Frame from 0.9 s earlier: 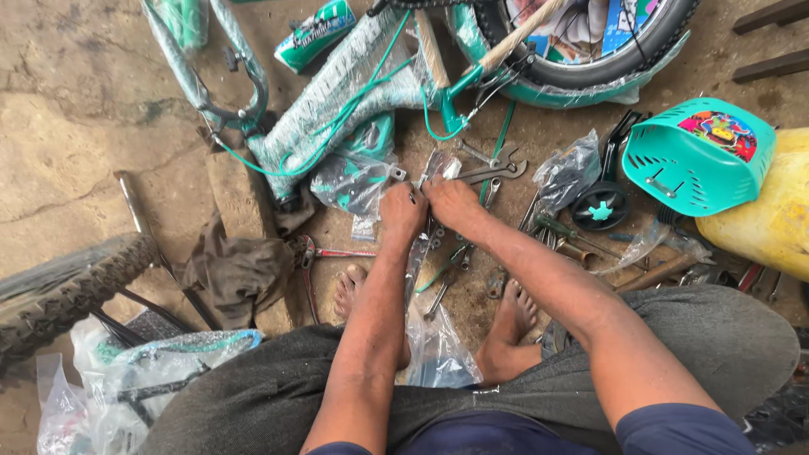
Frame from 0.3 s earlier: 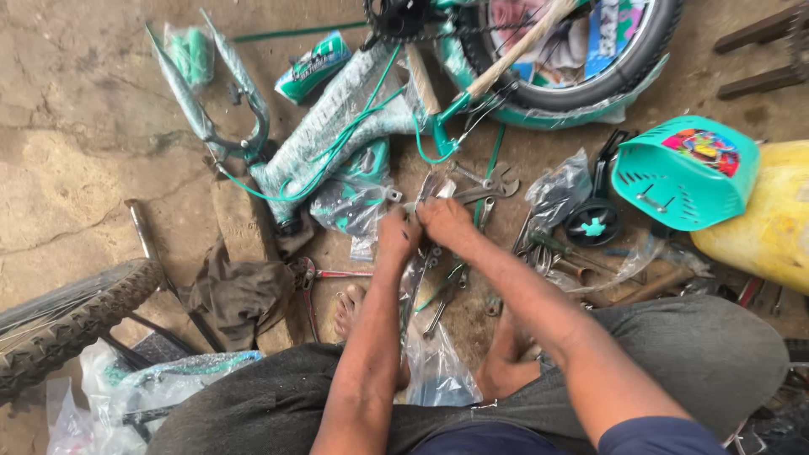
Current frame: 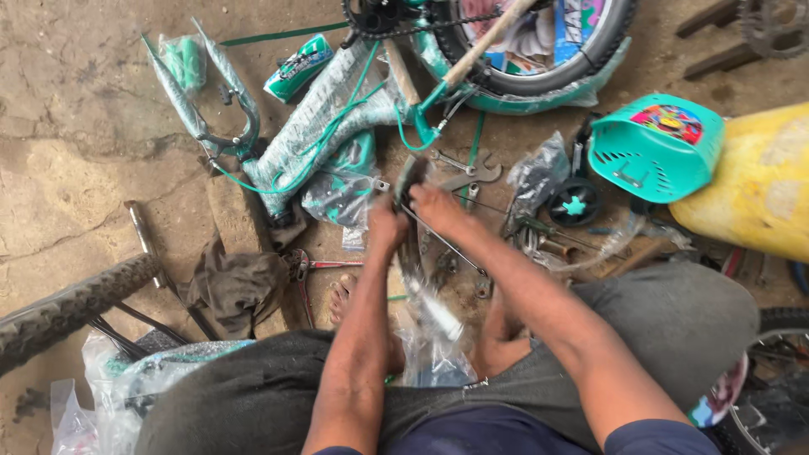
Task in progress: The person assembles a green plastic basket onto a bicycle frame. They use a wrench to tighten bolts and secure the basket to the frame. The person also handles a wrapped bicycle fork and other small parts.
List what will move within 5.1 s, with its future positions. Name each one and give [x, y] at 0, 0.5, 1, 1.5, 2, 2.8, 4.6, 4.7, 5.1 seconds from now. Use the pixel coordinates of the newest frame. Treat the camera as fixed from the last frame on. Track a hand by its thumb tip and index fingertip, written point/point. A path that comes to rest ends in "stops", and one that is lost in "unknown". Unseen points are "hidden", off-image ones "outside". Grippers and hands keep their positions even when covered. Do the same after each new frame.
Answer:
plastic-wrapped teal bicycle mudguard with wire stays: [410, 240] [469, 237] [561, 265] [563, 247] [588, 261] [559, 193] [445, 245] [435, 234] [426, 236]
blue-handled pliers: hidden outside outside outside outside hidden [611, 305] [482, 287] [447, 252]
left hand: [404, 206]/[398, 197] [470, 192]/[477, 162] [566, 267]/[558, 228] [554, 235]/[544, 227] [583, 203]/[577, 199] [554, 145]/[562, 136] [417, 214]/[409, 198] [413, 212]/[406, 195] [404, 212]/[400, 196]
right hand: [412, 203]/[415, 196] [477, 264]/[503, 196] [520, 299]/[565, 268] [518, 298]/[565, 272] [680, 361]/[721, 330] [743, 278]/[750, 276] [563, 360]/[564, 322] [477, 333]/[473, 305] [450, 287]/[454, 279]

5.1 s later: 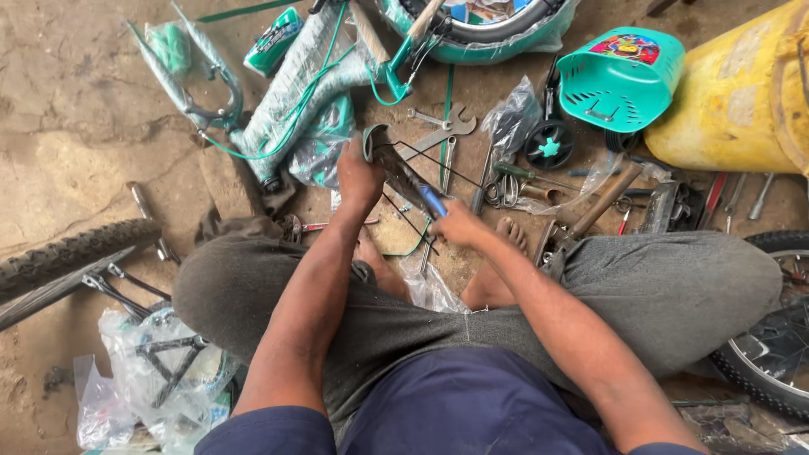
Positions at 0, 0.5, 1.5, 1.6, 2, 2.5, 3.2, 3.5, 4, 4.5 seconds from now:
plastic-wrapped teal bicycle mudguard with wire stays: [398, 174] [392, 176] [390, 190] [388, 191] [390, 198] [392, 199] [391, 200] [395, 209] stops
blue-handled pliers: [425, 193] [417, 187] [411, 193] [407, 198] [408, 201] [409, 199] [409, 202] [412, 210] [412, 209] [411, 203]
left hand: [375, 153]/[368, 137] [375, 157]/[370, 146] [373, 166]/[366, 146] [372, 169]/[370, 148] [371, 171]/[370, 154] [373, 173]/[373, 152] [374, 176]/[372, 154] [378, 177]/[376, 156] stops
right hand: [429, 225]/[435, 219] [434, 212]/[424, 175] [416, 220]/[420, 208] [420, 216]/[418, 190] [419, 216]/[425, 180] [434, 219]/[424, 186] [425, 226]/[420, 213] [424, 227]/[427, 195] [422, 230]/[418, 198] [433, 224]/[423, 201]

